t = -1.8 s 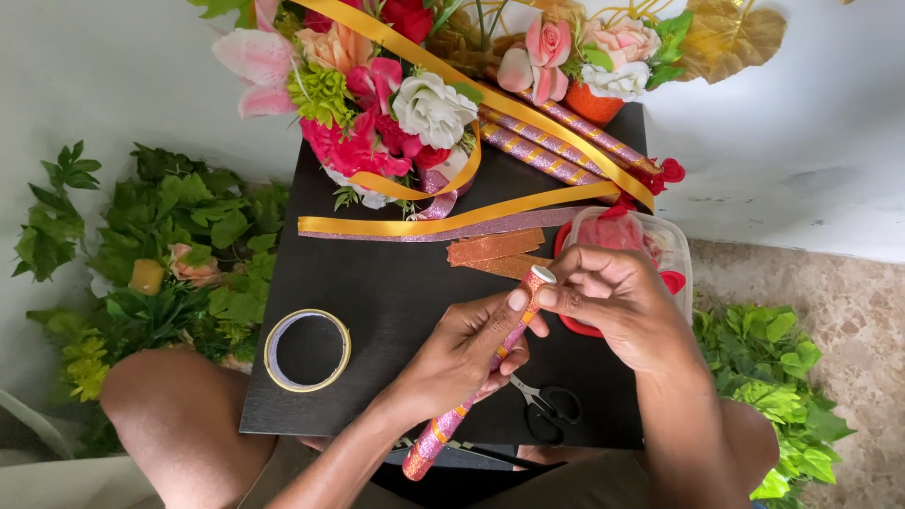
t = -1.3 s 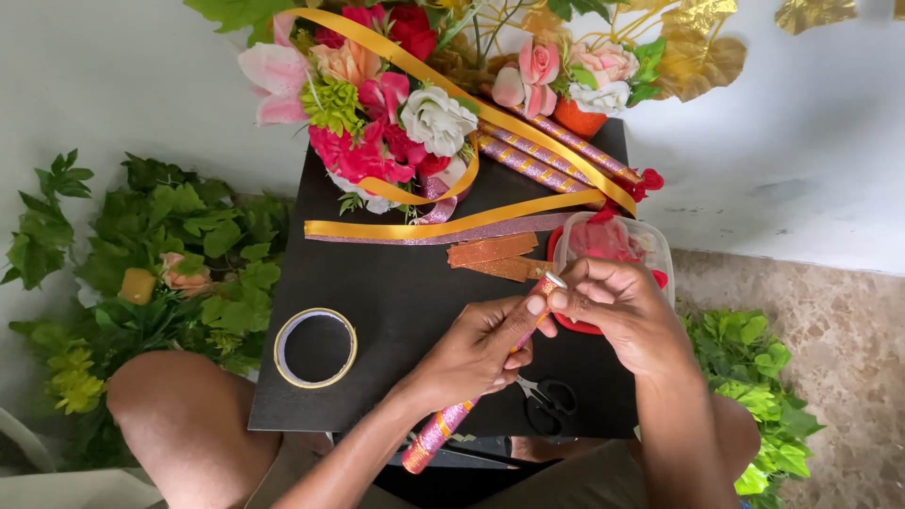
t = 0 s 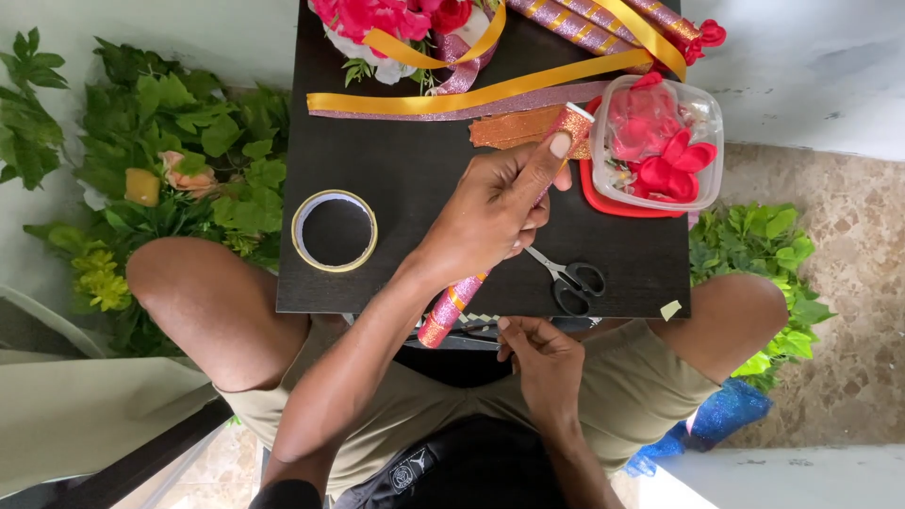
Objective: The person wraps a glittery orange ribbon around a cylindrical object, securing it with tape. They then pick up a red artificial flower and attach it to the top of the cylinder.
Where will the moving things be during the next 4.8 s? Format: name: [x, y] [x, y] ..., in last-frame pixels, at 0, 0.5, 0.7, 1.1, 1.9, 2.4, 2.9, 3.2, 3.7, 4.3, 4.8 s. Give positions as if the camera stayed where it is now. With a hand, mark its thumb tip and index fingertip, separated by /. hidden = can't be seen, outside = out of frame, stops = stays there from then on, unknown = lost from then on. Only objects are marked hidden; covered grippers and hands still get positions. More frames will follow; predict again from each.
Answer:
glittery pink and orange wrapped tube: [502, 226] [509, 237] [515, 241] [517, 238] [514, 239] [518, 251] [527, 270] [533, 278] [516, 248] [511, 196] [519, 192]
small piece of tape: hidden [585, 226] [593, 168] [590, 160] hidden hidden hidden hidden hidden hidden hidden
left hand: [559, 143]/[558, 201] [570, 150]/[562, 205] [584, 152]/[572, 210] [591, 145]/[576, 208] [587, 147]/[575, 207] [590, 163]/[581, 215] [610, 175]/[595, 228] [604, 184]/[595, 233] [548, 119]/[572, 188] [517, 99]/[548, 156] [511, 113]/[552, 177]
right hand: [502, 320]/[499, 327] [589, 237]/[587, 233] [601, 178]/[594, 179] [595, 166]/[588, 173] [591, 160]/[589, 166] [597, 167]/[595, 158] [610, 175]/[603, 196] [606, 179]/[601, 202] [662, 190]/[638, 189] [661, 146]/[694, 148] [694, 151]/[694, 148]

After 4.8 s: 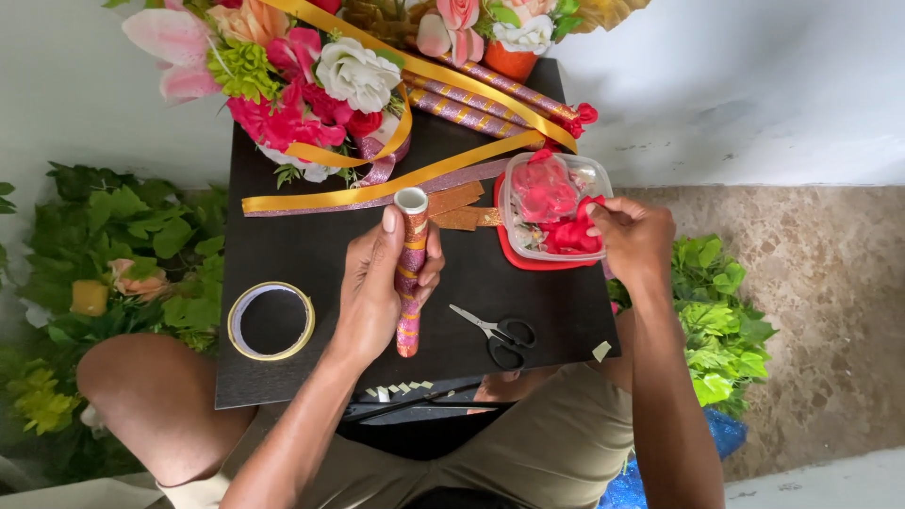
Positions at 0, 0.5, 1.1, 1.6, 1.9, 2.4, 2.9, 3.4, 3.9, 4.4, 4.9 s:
glittery pink and orange wrapped tube: [410, 274] [420, 276] [458, 272] [441, 289] [441, 299] [429, 306] [427, 308] [429, 309] [439, 303] hidden hidden
red artificial flower: [573, 230] [587, 224] [603, 177] [462, 263] [475, 273] [461, 270] [460, 268] [461, 269] [472, 268] [496, 276] [501, 278]
left hand: [389, 213]/[440, 257] [405, 222]/[446, 270] [436, 243]/[464, 299] [441, 239]/[492, 279] [449, 248]/[434, 301] [433, 249]/[432, 311] [434, 250]/[434, 310] [437, 248]/[435, 310] [449, 246]/[443, 302] [475, 256]/[449, 298] [489, 258]/[456, 304]
right hand: [589, 211]/[589, 208] [613, 193]/[623, 196] [638, 149]/[643, 162] [455, 315]/[479, 297] [480, 345]/[511, 294] [560, 234]/[558, 226] [539, 247]/[537, 244] [537, 246]/[533, 239] [564, 205]/[558, 198] [537, 274]/[526, 252] [538, 280]/[525, 262]

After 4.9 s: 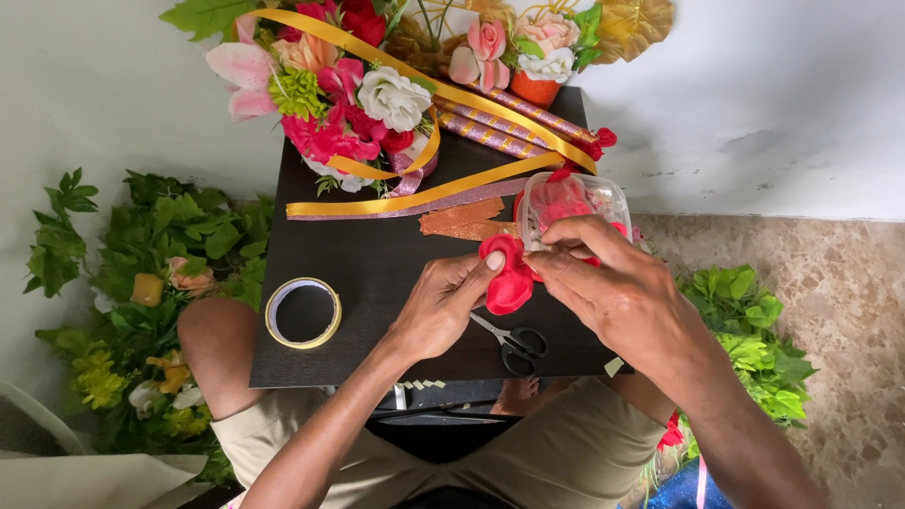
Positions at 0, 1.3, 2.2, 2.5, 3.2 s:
red artificial flower: [506, 273] [513, 277] [537, 292] [556, 310] [554, 311]
left hand: [498, 257]/[468, 299] [506, 259]/[469, 298] [535, 278]/[502, 326] [537, 328]/[504, 341] [548, 334]/[485, 331]
right hand: [541, 277]/[529, 259] [538, 275]/[538, 258] [554, 298]/[542, 258] [553, 322]/[537, 296] [558, 318]/[542, 297]

